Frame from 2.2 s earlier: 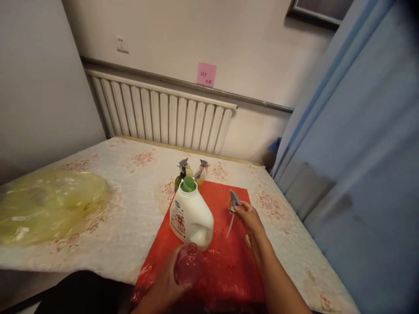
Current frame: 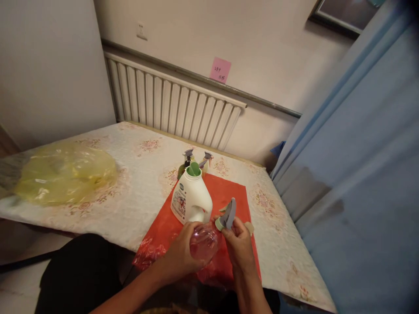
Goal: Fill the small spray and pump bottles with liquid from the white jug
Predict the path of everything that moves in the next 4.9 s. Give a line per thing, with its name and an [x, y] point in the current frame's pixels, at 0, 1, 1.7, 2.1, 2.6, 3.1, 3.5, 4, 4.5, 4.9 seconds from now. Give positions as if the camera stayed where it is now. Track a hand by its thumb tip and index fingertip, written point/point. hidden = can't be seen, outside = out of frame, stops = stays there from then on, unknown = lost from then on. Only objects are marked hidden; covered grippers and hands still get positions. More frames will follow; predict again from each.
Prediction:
pink translucent bottle: [204, 242] [203, 241] [204, 240] [203, 239] [203, 236] [202, 233] [201, 232] [201, 232] stops
grey and mint green spray head: [228, 215] [227, 213] [228, 214] [226, 213] [225, 210] [225, 208] [222, 206] [223, 207] [224, 211] [224, 211]
left hand: [212, 255]/[209, 228] [211, 252]/[209, 225] [211, 251]/[207, 224] [210, 249]/[206, 223] [209, 247]/[204, 221] [208, 242]/[201, 217] [204, 246]/[200, 217] [205, 247]/[201, 218] unknown
right hand: [220, 226]/[221, 217] [222, 224]/[219, 215] [218, 224]/[222, 217] [221, 222]/[220, 213] [220, 220]/[222, 215] [220, 219]/[226, 215] [236, 218]/[240, 215] [228, 216]/[229, 210] [234, 225]/[229, 217] [207, 251]/[209, 223]

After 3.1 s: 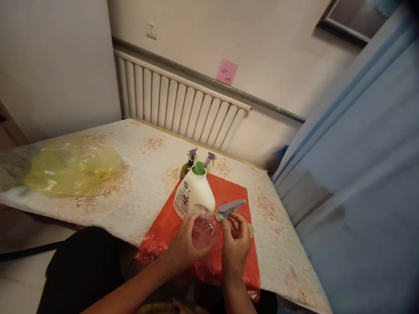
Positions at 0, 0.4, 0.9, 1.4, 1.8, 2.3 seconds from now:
pink translucent bottle: [205, 231] [204, 230] [204, 230] [205, 232] [206, 233] [209, 243]
grey and mint green spray head: [229, 208] [226, 205] [227, 206] [228, 210] [228, 211] [233, 225]
right hand: [224, 218]/[230, 215] [239, 218]/[243, 215] [232, 215]/[233, 210] [238, 225]/[233, 216] [210, 248]/[212, 222] [209, 256]/[212, 232]

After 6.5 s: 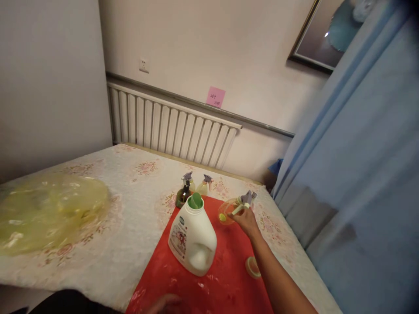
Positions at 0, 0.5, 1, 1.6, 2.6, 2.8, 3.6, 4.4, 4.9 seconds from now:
yellow translucent bottle: [228, 212] [227, 263] [213, 311] [198, 307] outside outside outside [183, 307] [172, 295]
grey and pale yellow spray head: [245, 201] [262, 245] [236, 285] [214, 257] [217, 280] [229, 274] [256, 257] [272, 247] [236, 229]
right hand: [229, 211]/[233, 210] [234, 275]/[233, 249] outside/[205, 287] outside/[205, 282] [214, 301]/[213, 282] [224, 292]/[225, 271] [253, 276]/[254, 259] [271, 258]/[271, 248] [237, 228]/[237, 231]

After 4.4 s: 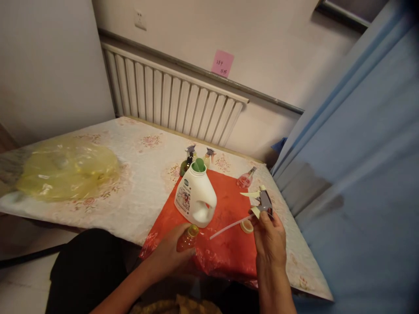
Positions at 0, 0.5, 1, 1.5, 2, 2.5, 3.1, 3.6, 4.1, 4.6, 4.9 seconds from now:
yellow translucent bottle: [187, 241] [178, 234] [167, 227] [163, 220] [164, 196] [155, 191] [151, 188] [151, 188] [173, 202] [180, 207] [180, 209]
grey and pale yellow spray head: [263, 202] [233, 195] [221, 199] hidden hidden hidden hidden hidden hidden [201, 193] [201, 193]
white jug with green spout: [195, 195] [195, 195] [195, 195] [193, 195] [191, 194] [188, 194] [176, 184] [177, 168] [198, 189] [201, 210] [203, 216]
left hand: [193, 248]/[195, 227] [184, 238]/[185, 219] [173, 227]/[172, 211] [168, 216]/[165, 202] [167, 189]/[164, 181] [156, 183]/[156, 179] [152, 180]/[153, 177] [154, 181]/[154, 176] [176, 206]/[179, 190] [177, 221]/[183, 196] [175, 223]/[183, 199]
right hand: [261, 209]/[262, 204] [234, 193]/[233, 196] [226, 192]/[228, 190] [206, 203]/[210, 195] [201, 202]/[206, 201] [203, 205]/[206, 209] [195, 188]/[200, 192] [199, 174]/[203, 178] [222, 188]/[229, 193] [225, 209]/[234, 212] [226, 217]/[234, 220]

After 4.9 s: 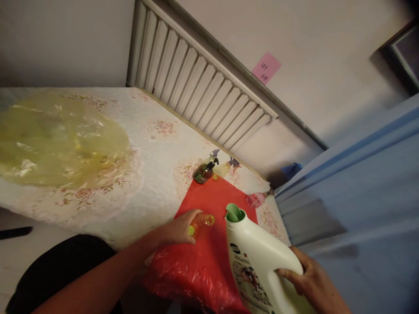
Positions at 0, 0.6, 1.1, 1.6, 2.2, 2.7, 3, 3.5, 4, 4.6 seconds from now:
right hand: [276, 265]/[280, 267] [274, 275]/[266, 248] [270, 269]/[262, 246] [269, 266]/[262, 245] [270, 261]/[262, 240] stops

